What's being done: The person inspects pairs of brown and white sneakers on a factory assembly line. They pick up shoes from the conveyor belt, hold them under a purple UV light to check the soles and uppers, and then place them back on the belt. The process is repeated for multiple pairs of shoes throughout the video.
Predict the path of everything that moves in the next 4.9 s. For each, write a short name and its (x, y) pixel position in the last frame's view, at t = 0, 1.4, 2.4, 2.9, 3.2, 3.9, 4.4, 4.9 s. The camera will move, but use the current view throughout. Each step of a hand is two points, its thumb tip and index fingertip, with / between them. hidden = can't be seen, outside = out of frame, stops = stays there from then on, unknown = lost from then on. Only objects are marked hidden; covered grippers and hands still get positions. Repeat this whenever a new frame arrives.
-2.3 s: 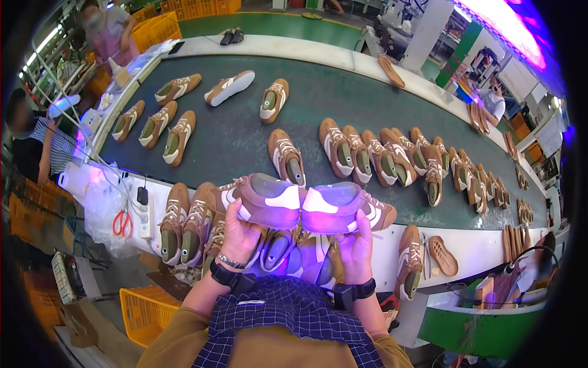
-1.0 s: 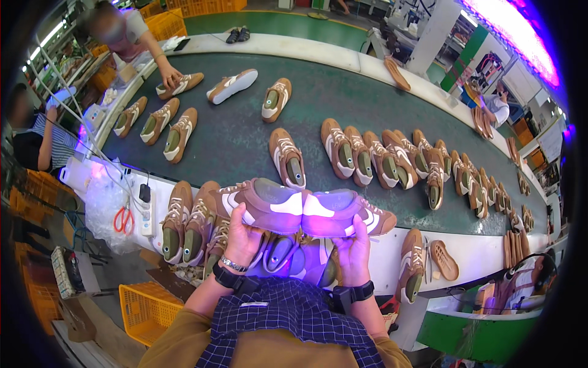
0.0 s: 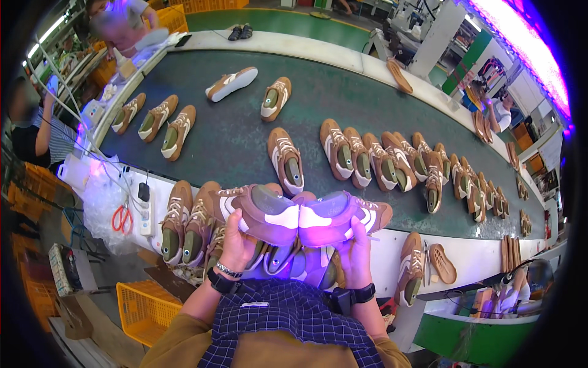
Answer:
brown and white sneaker: (257, 213) (257, 210) (222, 135) stops
brown and white sneaker: (344, 218) (361, 218) (324, 110) (316, 105) stops
brown and white sneaker: (286, 160) (286, 160) (286, 160) (287, 157) (308, 137) (321, 232) (333, 233) (327, 231)
brown and white sneaker: (411, 268) (411, 268) (411, 268) (411, 268) (411, 268) (411, 268) (411, 268) (453, 268)
left hand: (237, 210)/(248, 201) (245, 212)/(250, 202) (228, 179)/(245, 179) (237, 238)/(253, 234) (241, 232)/(254, 224) (295, 216)/(310, 213) (308, 207)/(332, 207) (301, 222)/(316, 221)
right hand: (356, 219)/(348, 211) (368, 221)/(363, 218) (339, 116)/(330, 119) (291, 163)/(295, 161) (317, 141)/(316, 140) (422, 253)/(433, 251) (421, 268)/(430, 267) (405, 268)/(399, 258)

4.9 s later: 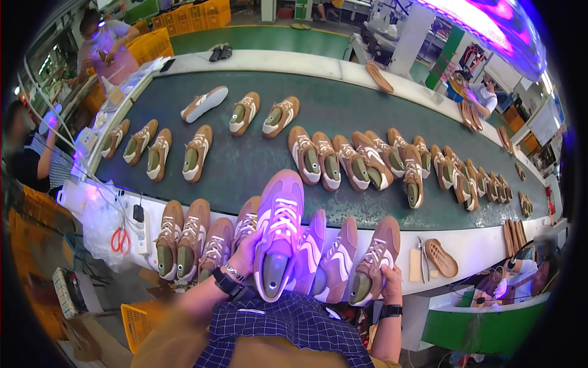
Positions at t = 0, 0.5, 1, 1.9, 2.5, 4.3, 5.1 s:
brown and white sneaker: (278, 232) (272, 237) (264, 236) (263, 220) (263, 223) (263, 221) (259, 224)
brown and white sneaker: (377, 260) (331, 239) (323, 235) (353, 226) (352, 227) (354, 223) (365, 224)
left hand: (261, 227)/(280, 226) (245, 241)/(266, 238) (251, 232)/(276, 233) (246, 217)/(256, 206) (248, 221)/(258, 212) (251, 221)/(261, 214) (251, 224)/(260, 217)
right hand: (384, 267)/(380, 257) (352, 245)/(330, 234) (339, 235)/(319, 230) (373, 228)/(366, 217) (371, 229)/(363, 221) (371, 225)/(359, 218) (374, 226)/(370, 218)

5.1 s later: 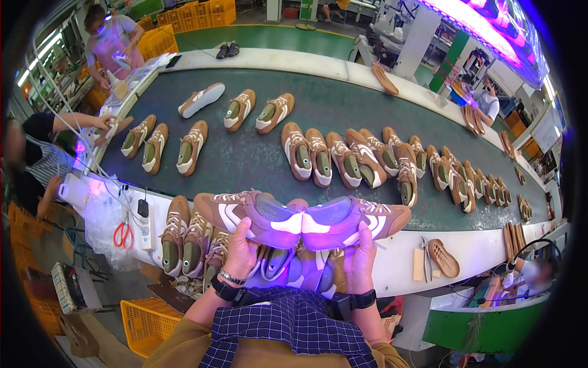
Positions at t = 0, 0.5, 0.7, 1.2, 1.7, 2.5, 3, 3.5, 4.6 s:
brown and white sneaker: (250, 218) (277, 223) (282, 222) (288, 227) (301, 239) (303, 231) (302, 240) (268, 261) (240, 245)
brown and white sneaker: (355, 222) (395, 244) (393, 256) (409, 257) stops
thin silver pen: (379, 246) (381, 251) (382, 253) (384, 260) (328, 265) (326, 260) (324, 270) (289, 291) (382, 257)
left hand: (246, 218)/(254, 212) (258, 216)/(275, 210) (263, 215)/(281, 210) (269, 218)/(293, 210) (271, 263)/(276, 261) (307, 256)/(308, 199) (297, 270)/(299, 208) (270, 264)/(278, 246) (225, 248)/(244, 245)
right hand: (364, 224)/(361, 216) (406, 242)/(402, 235) (401, 254)/(398, 254) (359, 244)/(374, 216) (298, 269)/(317, 211) (304, 255)/(321, 200) (298, 264)/(317, 212) (271, 289)/(279, 251) (374, 242)/(381, 236)

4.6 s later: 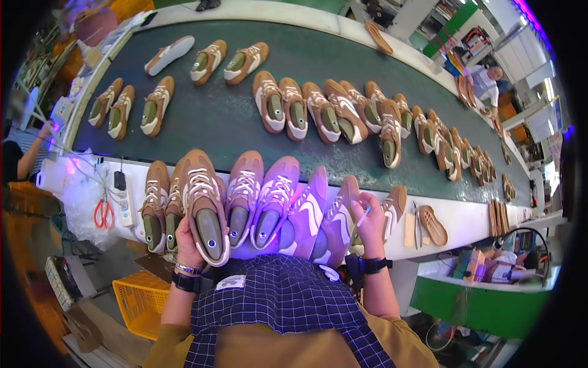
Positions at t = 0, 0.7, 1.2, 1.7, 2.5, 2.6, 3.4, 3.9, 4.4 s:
brown and white sneaker: (205, 207) (214, 197) (252, 183) (250, 186) (254, 182) (255, 182) (262, 183) (258, 185) (253, 185)
brown and white sneaker: (337, 224) (346, 223) (352, 194) (349, 193) (358, 191) (358, 191) (359, 191) (363, 192) (370, 191)
left hand: (189, 211)/(210, 206) (197, 202)/(217, 197) (228, 181)/(249, 170) (230, 185)/(241, 170) (238, 184)/(244, 172) (239, 185)/(245, 172) (246, 185)/(252, 173) stops
right hand: (353, 203)/(361, 196) (356, 221)/(351, 214) (370, 191)/(334, 177) (363, 188)/(349, 171) (367, 194)/(353, 181) (367, 194)/(353, 182) (368, 195)/(355, 182) (367, 196)/(356, 187) (369, 197)/(361, 185)

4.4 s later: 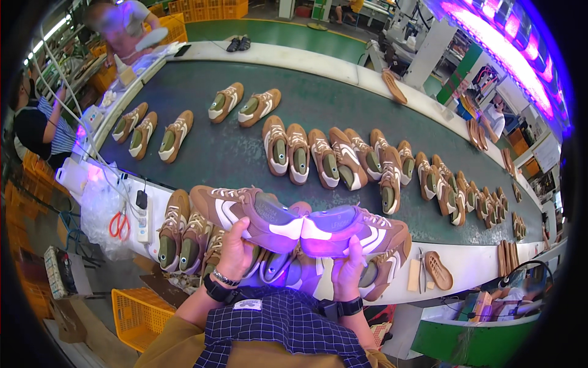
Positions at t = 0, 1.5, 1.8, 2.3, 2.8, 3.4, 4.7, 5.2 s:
brown and white sneaker: (248, 217) (189, 141) stops
brown and white sneaker: (353, 232) (300, 102) stops
brown and white sneaker: (275, 144) (269, 137) (273, 143) (246, 194) (245, 231) (244, 229) (285, 247) (294, 238)
brown and white sneaker: (298, 154) (298, 154) (298, 154) (298, 154) (293, 153) (338, 153) (346, 248) (344, 245)
left hand: (245, 219)/(250, 211) (213, 226)/(225, 222) (220, 232)/(231, 228) (219, 197)/(235, 187) (223, 231)/(244, 222) (213, 221)/(243, 214) (261, 226)/(299, 236) (271, 218)/(299, 221)
right hand: (356, 239)/(351, 228) (256, 159)/(276, 140) (266, 159)/(284, 157) (277, 200)/(271, 196) (288, 164)/(307, 161) (368, 174)/(348, 164) (369, 291)/(354, 250) (356, 262)/(341, 241)

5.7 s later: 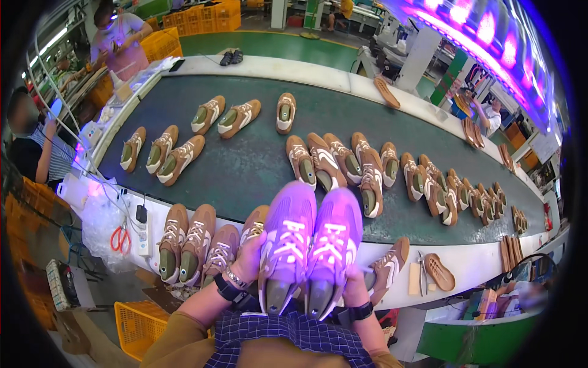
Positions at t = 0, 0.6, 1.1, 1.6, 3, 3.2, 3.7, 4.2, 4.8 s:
brown and white sneaker: (287, 247) (270, 228) (271, 230) (270, 232) (247, 255) (239, 258) (243, 258) (242, 258) (237, 254)
brown and white sneaker: (333, 251) (354, 243) (357, 244) (356, 246) (346, 275) stops
brown and white sneaker: (300, 162) (300, 162) (300, 162) (300, 162) (300, 162) (300, 162) (278, 163) (275, 173) (306, 200)
left hand: (262, 230)/(286, 229) (250, 223)/(265, 216) (252, 225)/(266, 220) (253, 228)/(266, 222) (231, 246)/(247, 244) (223, 252)/(238, 248) (229, 257)/(245, 253) (226, 257)/(243, 252) (222, 249)/(241, 245)
right hand: (345, 268)/(332, 246) (370, 246)/(361, 236) (368, 247)/(359, 238) (367, 249)/(358, 240) (336, 210)/(341, 202) (311, 174)/(322, 169) (280, 167)/(291, 162) (279, 172)/(278, 173) (324, 204)/(308, 196)

